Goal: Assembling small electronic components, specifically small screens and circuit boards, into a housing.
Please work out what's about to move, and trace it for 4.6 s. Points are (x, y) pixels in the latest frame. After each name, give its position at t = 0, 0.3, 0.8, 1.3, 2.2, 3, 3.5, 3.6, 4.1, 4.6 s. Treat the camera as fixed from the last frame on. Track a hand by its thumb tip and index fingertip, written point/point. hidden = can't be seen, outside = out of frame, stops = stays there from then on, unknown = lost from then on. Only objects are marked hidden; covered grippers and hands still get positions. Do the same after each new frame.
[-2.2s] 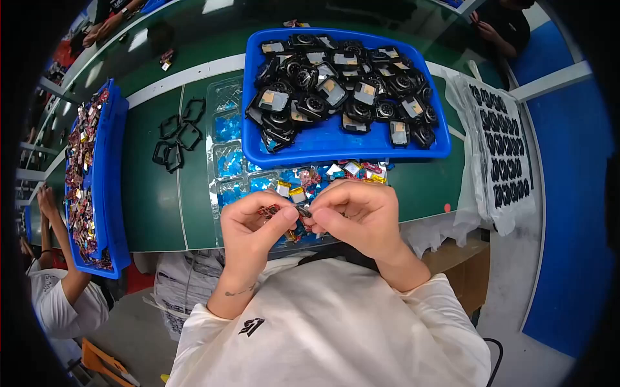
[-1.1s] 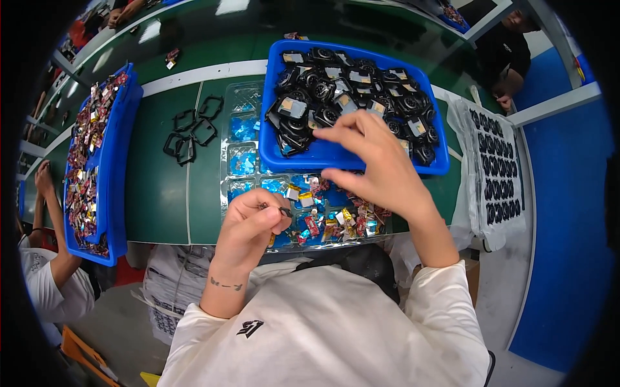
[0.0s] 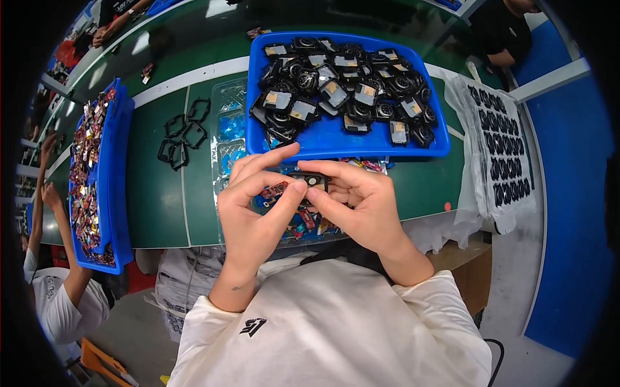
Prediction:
red circuit board with battery: (276, 190) (275, 190) (284, 193) (305, 193) (353, 28) (249, 34) stops
black watch housing with screen: (312, 182) (310, 183) (313, 185) (320, 184) (357, 29) (251, 35) stops
red circuit board with battery: hidden hidden hidden hidden hidden (306, 178) (300, 199) (300, 202) (304, 209) (296, 204)
left hand: (301, 186)/(298, 182) (301, 186)/(298, 183) (298, 194)/(293, 187) (304, 206)/(304, 195) (282, 195)/(284, 191) (300, 198)/(293, 189) (303, 212)/(296, 188) (306, 218)/(297, 194) (300, 227)/(288, 212) (301, 210)/(291, 200)
right hand: (312, 195)/(303, 168) (310, 192)/(304, 168) (317, 184)/(311, 165) (321, 188)/(321, 173) (350, 23)/(361, 22) (325, 193)/(325, 164) (316, 197)/(311, 178) (316, 199)/(315, 183) (314, 203)/(323, 199) (317, 200)/(317, 190)

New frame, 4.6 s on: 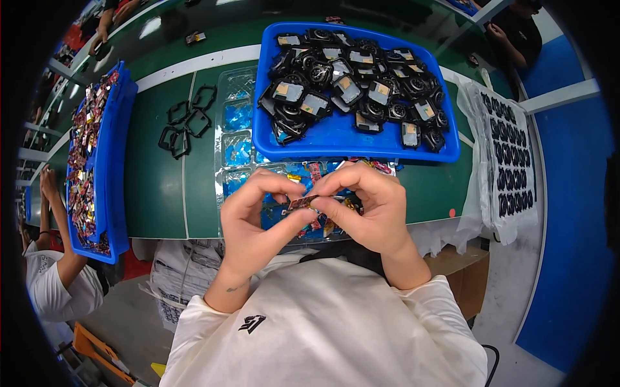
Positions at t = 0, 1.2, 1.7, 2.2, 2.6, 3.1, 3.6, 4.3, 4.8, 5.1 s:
red circuit board with battery: (302, 202) (285, 216) (291, 212) (263, 210) (261, 205) (282, 188) (280, 186) (287, 186) (311, 191) (308, 185)
black watch housing with screen: hidden hidden hidden hidden (361, 131) (321, 178) (317, 177) (318, 178) (326, 181) (320, 182)
left hand: (307, 209)/(297, 198) (312, 222)/(311, 219) (283, 213)/(284, 212) (289, 215)/(288, 208) (302, 203)/(300, 199) (308, 180)/(307, 176) (306, 176)/(305, 172) (298, 182)/(291, 172) (304, 197)/(302, 187) (301, 187)/(292, 183)
right hand: (323, 200)/(325, 189) (336, 217)/(337, 223) (340, 192)/(331, 185) (369, 112)/(375, 99) (374, 122)/(375, 105) (323, 184)/(320, 154) (322, 177)/(320, 155) (317, 174)/(317, 157) (322, 178)/(327, 169) (315, 194)/(325, 176)

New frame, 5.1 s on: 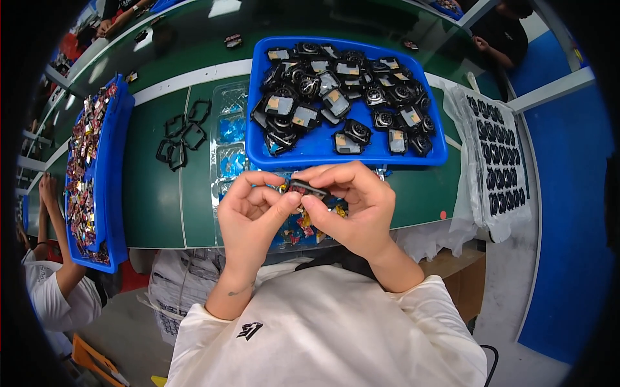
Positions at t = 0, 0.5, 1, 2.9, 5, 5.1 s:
red circuit board with battery: (298, 192) (336, 131) (310, 34) (243, 41) stops
black watch housing with screen: (310, 189) (349, 142) (312, 35) (244, 40) stops
red circuit board with battery: hidden hidden hidden (297, 209) (279, 220) (270, 217)
left hand: (294, 195)/(285, 191) (319, 136)/(308, 134) (307, 29)/(297, 31) (291, 218)/(283, 207) (303, 221)/(304, 217) (293, 223)/(294, 217)
right hand: (307, 201)/(316, 184) (365, 164)/(367, 157) (383, 150)/(390, 154) (310, 210)/(315, 205) (322, 197)/(325, 196) (328, 200)/(322, 191)

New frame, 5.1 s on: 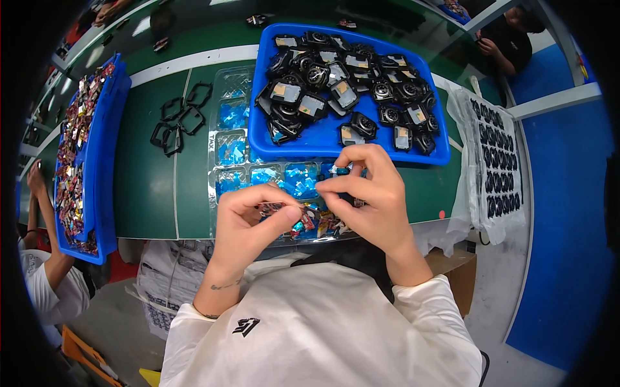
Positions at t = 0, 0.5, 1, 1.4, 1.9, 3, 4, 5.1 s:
red circuit board with battery: (272, 208) (274, 209) (279, 201) (274, 193) (276, 190) (313, 191) (300, 184) (361, 25)
black watch housing with screen: (364, 125) (375, 118) (320, 171) (309, 178) (306, 176) (329, 179) (317, 183) (363, 28)
left hand: (297, 215)/(298, 208) (298, 210)/(297, 204) (304, 193)/(301, 186) (298, 181)/(298, 177) (300, 179)/(298, 177) (298, 198)/(298, 185) (301, 196)/(290, 185) (198, 181)/(203, 192)
right hand: (331, 193)/(327, 183) (375, 124)/(378, 99) (329, 167)/(327, 148) (316, 184)/(311, 156) (315, 177)/(312, 158) (325, 180)/(329, 167) (314, 194)/(310, 172) (405, 29)/(405, 31)

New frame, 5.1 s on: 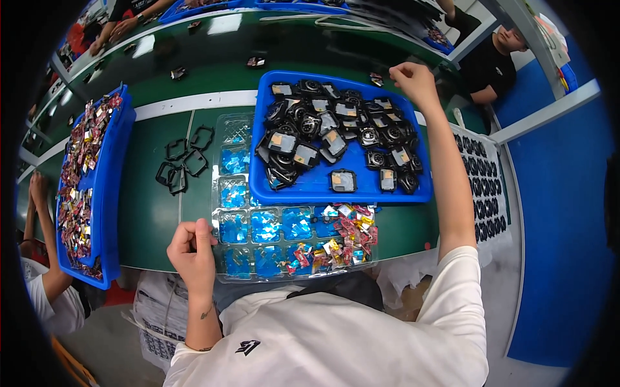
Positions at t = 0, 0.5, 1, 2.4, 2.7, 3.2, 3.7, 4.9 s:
red circuit board with battery: hidden hidden hidden (298, 250) (299, 248) (301, 245) (285, 239) (286, 267)
left hand: (202, 220)/(207, 230) (212, 221)/(213, 234) (214, 222)/(212, 236) (287, 242)/(280, 233) (287, 258)/(286, 249) (300, 249)/(294, 237) (284, 245)/(280, 244) (299, 271)/(299, 271)
right hand: (392, 71)/(392, 72) (364, 82)/(361, 76) (362, 82)/(354, 77) (305, 262)/(308, 243) (313, 247)/(307, 240) (314, 241)/(309, 235) (306, 241)/(303, 229) (318, 245)/(322, 246)

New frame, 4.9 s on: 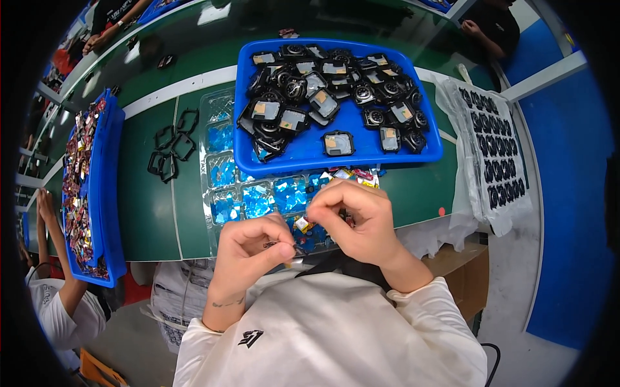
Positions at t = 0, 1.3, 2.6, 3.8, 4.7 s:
red circuit board with battery: (276, 244) (267, 222) (261, 221) (278, 217) (295, 219)
black watch housing with screen: hidden (337, 107) (295, 202) (301, 205) (304, 211)
left hand: (291, 248)/(291, 247) (291, 220)/(293, 219) (282, 204)/(281, 204) (285, 219)/(277, 212) (287, 226)/(279, 215)
right hand: (310, 217)/(316, 218) (349, 103)/(346, 83) (296, 206)/(292, 185) (308, 201)/(306, 183) (305, 224)/(311, 207)

